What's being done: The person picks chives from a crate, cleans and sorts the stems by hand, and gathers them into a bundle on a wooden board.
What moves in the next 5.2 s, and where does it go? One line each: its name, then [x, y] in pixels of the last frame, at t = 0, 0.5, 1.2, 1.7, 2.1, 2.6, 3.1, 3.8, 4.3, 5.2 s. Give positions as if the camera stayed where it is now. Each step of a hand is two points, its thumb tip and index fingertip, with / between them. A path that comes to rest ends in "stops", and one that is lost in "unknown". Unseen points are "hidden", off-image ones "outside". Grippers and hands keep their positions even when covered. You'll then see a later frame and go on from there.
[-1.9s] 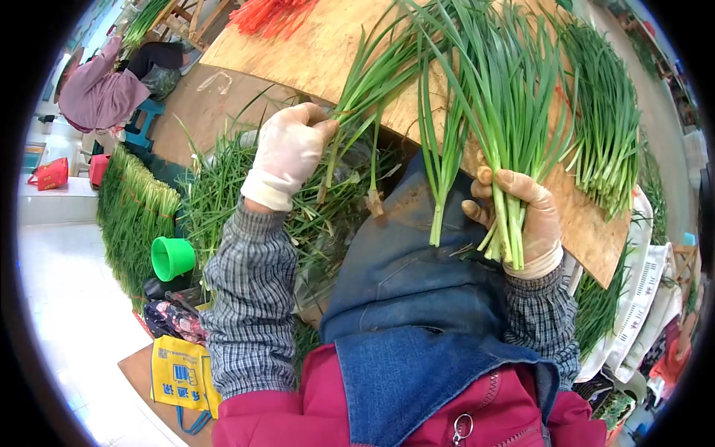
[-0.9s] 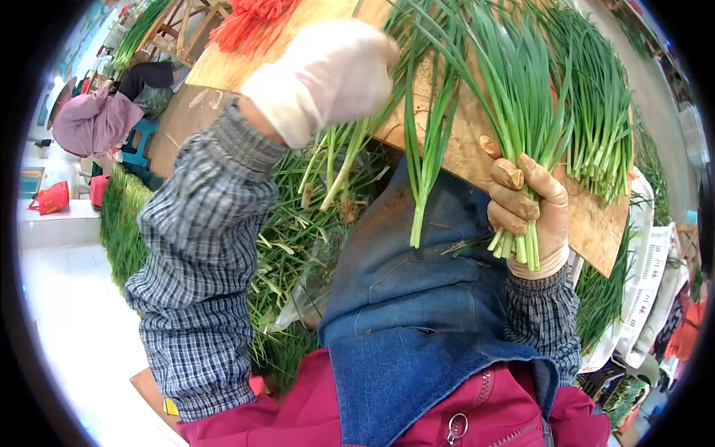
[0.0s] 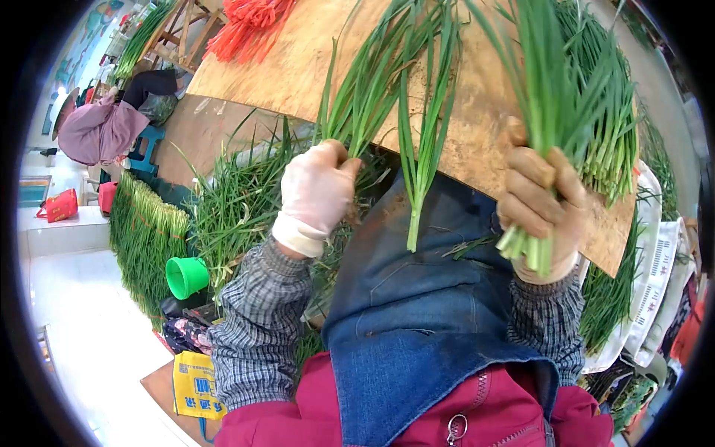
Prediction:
large bunch of cleaned chives: [547, 101] [480, 122] [480, 120] [474, 115] [478, 106] [595, 86] [509, 104] [476, 119] [444, 98] [454, 88]
single thick chive stalk: [374, 106] [420, 128] [428, 134] [436, 131] hidden hidden hidden hidden hidden hidden
single chive stalk with spreading leaves: [425, 145] [425, 145] [425, 145] [425, 145] [425, 145] [425, 145] [425, 145] [424, 147] [414, 131] hidden
long flat chive leaf: hidden hidden hidden hidden hidden hidden hidden [361, 115] [219, 270] hidden
left hand: [353, 163]/[345, 162] [421, 163]/[418, 172] [431, 185]/[435, 177] [237, 223]/[243, 227] [436, 71]/[417, 60] [127, 14]/[125, 14] [370, 246]/[371, 235] [437, 196]/[430, 188] [333, 246]/[330, 244] [416, 190]/[410, 192]
right hand: [558, 151]/[517, 132] [442, 172]/[434, 177] [447, 169]/[437, 175] [455, 171]/[441, 167] [457, 171]/[441, 166] [629, 145]/[587, 117] [506, 150]/[489, 151] [441, 178]/[443, 181] [421, 154]/[416, 157] [425, 175]/[423, 172]

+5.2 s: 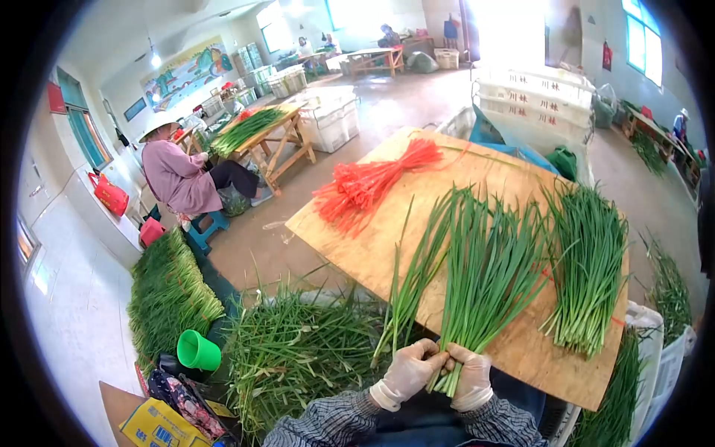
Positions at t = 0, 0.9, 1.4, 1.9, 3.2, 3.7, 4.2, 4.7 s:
large bunch of cleaned chives: [478, 296] [487, 286] [491, 284] [491, 293] [488, 295] stops
left hand: [443, 355]/[439, 356] [442, 357]/[439, 357] [362, 364]/[364, 368] [448, 373]/[442, 375] [439, 379]/[439, 374] [439, 377]/[439, 373] [441, 379]/[438, 372] [443, 383]/[439, 377]
right hand: [451, 346]/[450, 344] [450, 350]/[447, 351] [455, 348]/[448, 347] [452, 357]/[452, 349] [452, 360]/[447, 357] [449, 361]/[446, 359] stops

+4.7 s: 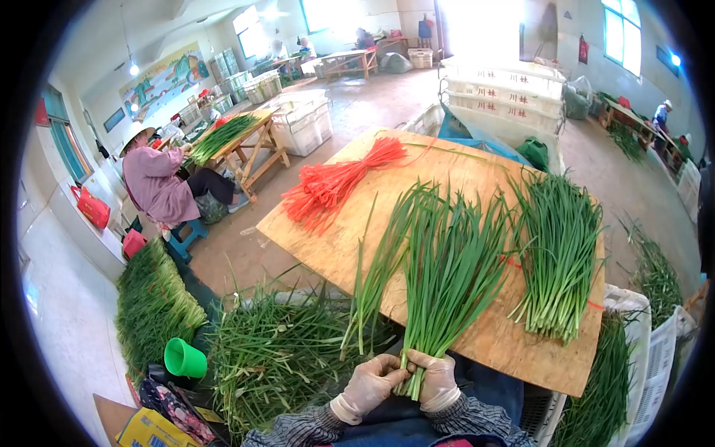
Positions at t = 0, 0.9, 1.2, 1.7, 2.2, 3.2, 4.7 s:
large bunch of cleaned chives: [445, 285] [450, 285] [453, 286] [445, 290] [442, 294] [442, 278] [432, 276]
small bunch of thin untrimmed chives: [375, 277] [375, 277] [375, 277] [375, 277] [375, 283] [396, 280] [407, 280]
left hand: [408, 372]/[404, 367] [410, 373]/[407, 363] [404, 375]/[408, 367] [315, 332]/[320, 328] [352, 318]/[355, 319] [377, 318]/[379, 311] [276, 341]/[274, 338]
right hand: [411, 352]/[410, 350] [415, 352]/[404, 341] [417, 356]/[410, 343] [433, 336]/[417, 330] [426, 332]/[414, 327] [415, 309]/[411, 305] [413, 308]/[405, 304]

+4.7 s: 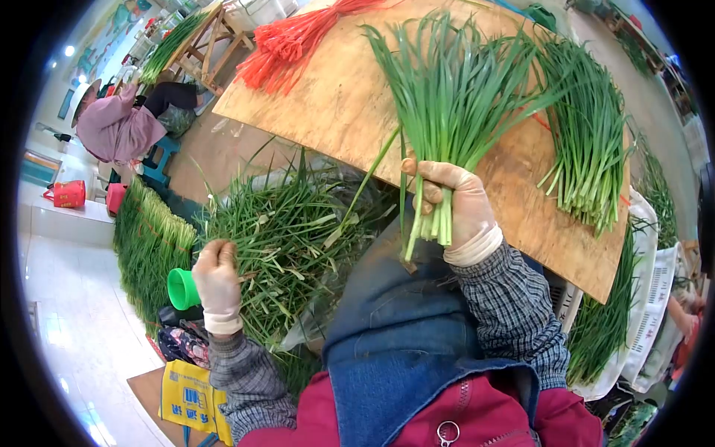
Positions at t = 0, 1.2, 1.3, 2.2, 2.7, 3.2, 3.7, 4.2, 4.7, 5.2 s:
large bunch of cleaned chives: [449, 117] [483, 140] [492, 138] [475, 135] [477, 121] [495, 112] [525, 125] [497, 73] [397, 144] [404, 180]
small bunch of thin untrimmed chives: [409, 129] [423, 151] [420, 147] [363, 187] hidden hidden hidden hidden hidden hidden
left hand: [243, 245]/[241, 241] [437, 214]/[443, 219] [434, 212]/[441, 218] [391, 225]/[391, 226] [306, 253]/[294, 250] [404, 112]/[398, 120] [470, 196]/[473, 176] [284, 160]/[276, 157] [410, 186]/[411, 177] [407, 240]/[414, 224]
right hand: [424, 167]/[412, 162] [475, 185]/[455, 185] [479, 183]/[457, 184] [441, 210]/[437, 209] [455, 212]/[441, 207] [498, 205]/[474, 206] [536, 171]/[513, 173] [509, 161]/[464, 148] [365, 254]/[351, 246] [420, 238]/[405, 228]

